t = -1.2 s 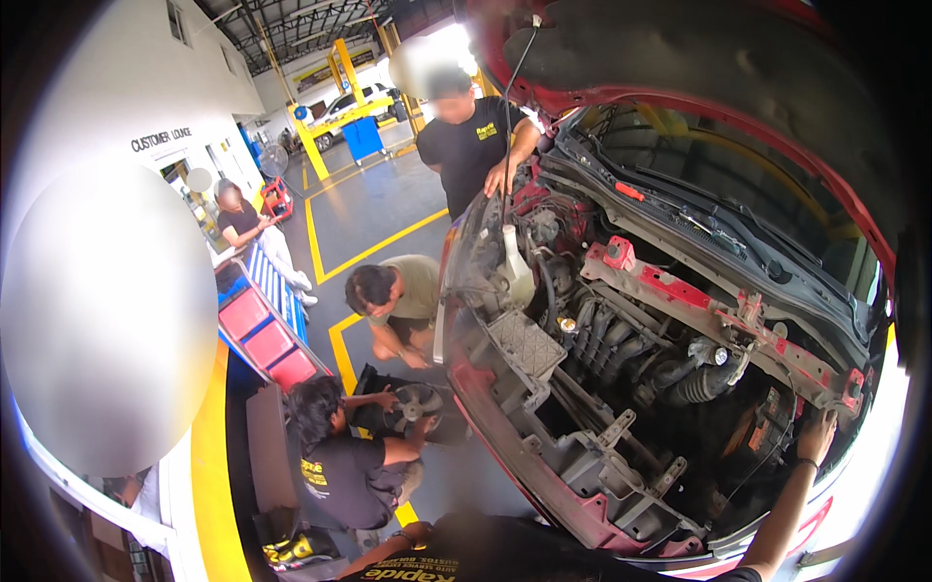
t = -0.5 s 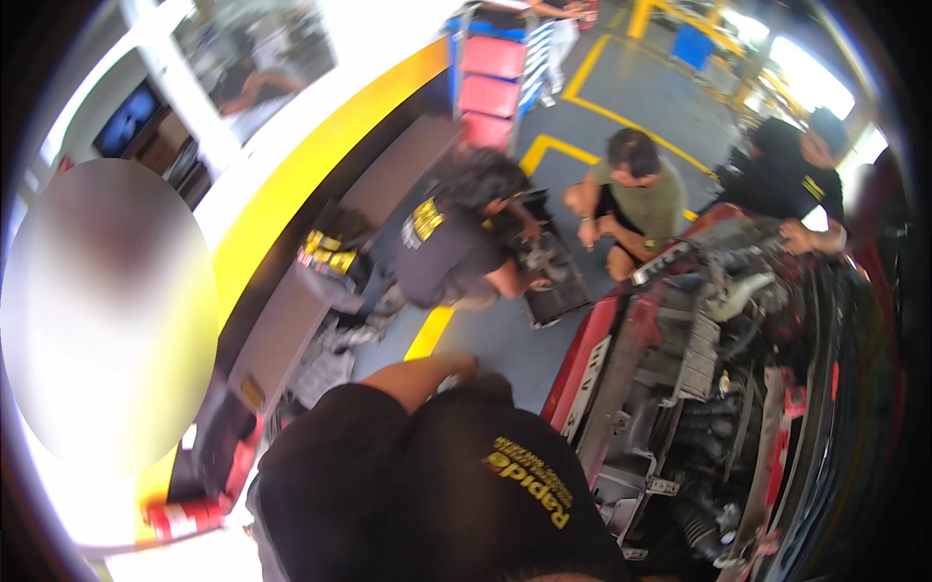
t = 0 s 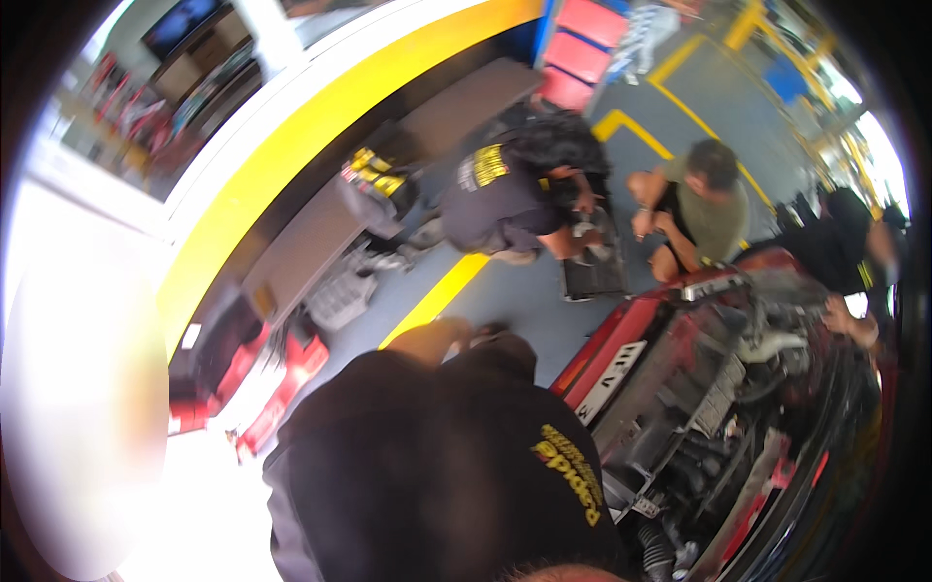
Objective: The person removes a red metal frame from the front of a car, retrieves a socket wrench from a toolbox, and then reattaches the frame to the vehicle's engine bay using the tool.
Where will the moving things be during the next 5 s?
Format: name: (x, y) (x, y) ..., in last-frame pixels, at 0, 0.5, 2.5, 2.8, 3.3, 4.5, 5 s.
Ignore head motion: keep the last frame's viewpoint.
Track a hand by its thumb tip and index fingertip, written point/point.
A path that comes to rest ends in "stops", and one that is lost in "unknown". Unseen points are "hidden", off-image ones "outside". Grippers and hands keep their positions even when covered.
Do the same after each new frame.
black smartphone: hidden (445, 329) (379, 310) (558, 227) (738, 176) (686, 170) (466, 162)
left hand: (454, 346)/(452, 344) (466, 328)/(461, 329) (379, 309)/(394, 299) (561, 185)/(579, 231) (730, 137)/(751, 154) (677, 127)/(706, 159) (471, 147)/(476, 153)
right hand: outside (641, 443)/(669, 458) (535, 453)/(552, 447) (650, 475)/(666, 486) (637, 468)/(644, 475) (637, 473)/(644, 479) (642, 475)/(648, 479)

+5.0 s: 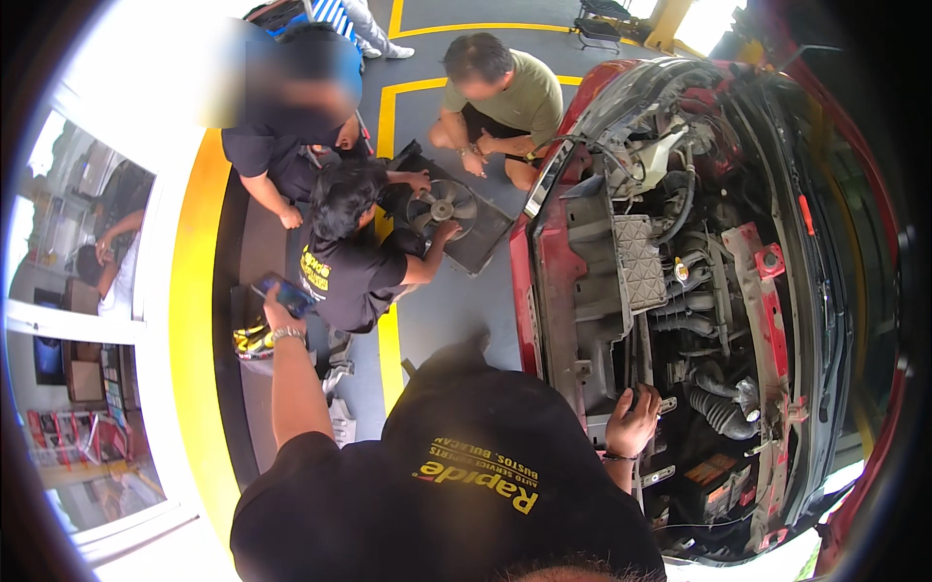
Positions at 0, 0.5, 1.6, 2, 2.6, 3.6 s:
black smartphone: (284, 295) (332, 378) (243, 326) (225, 307) (256, 320) (296, 364)
left hand: (275, 283)/(284, 281) (332, 375)/(331, 374) (238, 333)/(242, 320) (212, 324)/(226, 298) (238, 321)/(258, 313) (293, 361)/(289, 365)
right hand: (630, 391)/(641, 385) (635, 387)/(639, 386) (679, 399)/(693, 399) (678, 397)/(693, 400) (669, 399)/(678, 408) (667, 398)/(674, 411)

